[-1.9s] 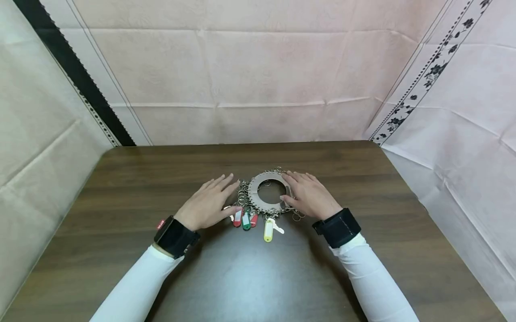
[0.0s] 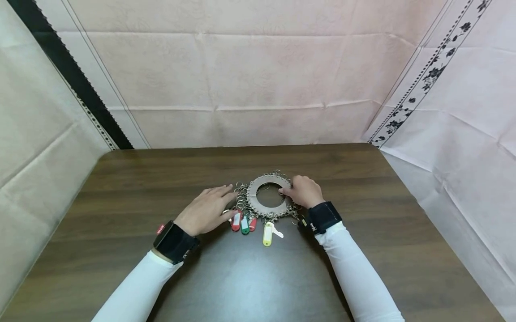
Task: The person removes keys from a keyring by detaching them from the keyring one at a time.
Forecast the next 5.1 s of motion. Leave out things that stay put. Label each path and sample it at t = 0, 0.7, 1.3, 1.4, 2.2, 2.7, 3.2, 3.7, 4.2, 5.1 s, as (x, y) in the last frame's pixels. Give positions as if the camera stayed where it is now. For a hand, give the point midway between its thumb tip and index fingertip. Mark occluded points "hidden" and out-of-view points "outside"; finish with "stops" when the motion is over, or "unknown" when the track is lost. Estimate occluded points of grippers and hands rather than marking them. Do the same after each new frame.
large metal keyring disc with small rings and tagged keys: (267, 198) (268, 198) (269, 197) (269, 196) (271, 194) (268, 198) (267, 193) (261, 194) (260, 195) (250, 167)
left hand: (236, 204) (235, 203) (236, 203) (236, 204) (235, 203) (240, 201) (245, 183) (256, 201) (245, 195) (224, 175)
right hand: (285, 193) (288, 188) (293, 182) (292, 178) (280, 160) (276, 159) (271, 153) (264, 156) (261, 162) (267, 184)

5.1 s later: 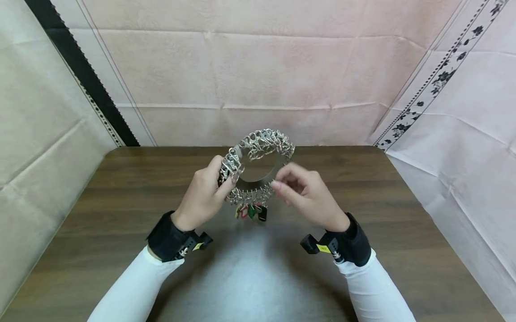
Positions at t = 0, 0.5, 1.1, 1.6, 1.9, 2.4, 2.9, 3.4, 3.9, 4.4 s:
large metal keyring disc with small rings and tagged keys: (256, 167) (251, 160) (248, 160) (248, 159) (245, 157) (244, 156) (242, 156) (249, 165) (252, 175) (257, 193)
left hand: (230, 174) (224, 170) (223, 167) (223, 164) (222, 163) (221, 161) (220, 161) (228, 165) (229, 169) (233, 178)
right hand: (273, 185) (265, 209) (259, 212) (268, 210) (269, 200) (272, 196) (276, 190) (282, 181) (285, 177) (291, 174)

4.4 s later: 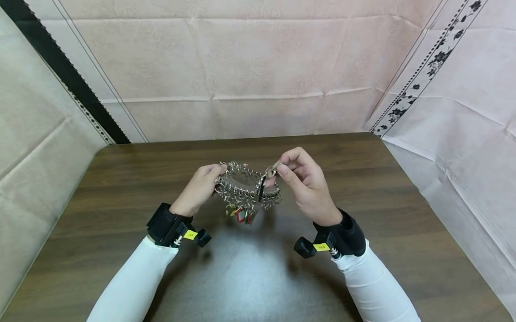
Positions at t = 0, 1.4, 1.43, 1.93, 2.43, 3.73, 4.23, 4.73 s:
large metal keyring disc with small rings and tagged keys: (247, 187) (258, 211) (257, 211) (257, 216) (241, 205) (240, 210) (246, 214) (254, 217)
left hand: (223, 172) (254, 187) (255, 188) (256, 195) (244, 179) (245, 183) (248, 185) (252, 187)
right hand: (278, 167) (283, 164) (282, 165) (277, 168) (275, 167) (252, 191) (254, 190) (260, 183)

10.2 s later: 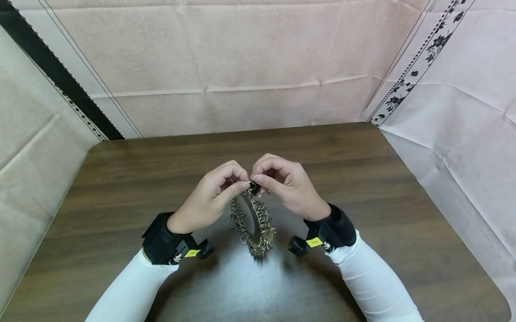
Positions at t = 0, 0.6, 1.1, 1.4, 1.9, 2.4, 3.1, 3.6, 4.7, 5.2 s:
left hand: (246, 186) (245, 185) (241, 184) (240, 184) (238, 184) (243, 187) (252, 182) (247, 176) stops
right hand: (253, 180) (254, 179) (253, 180) (253, 181) (252, 183) (254, 182) (258, 171) (251, 180) stops

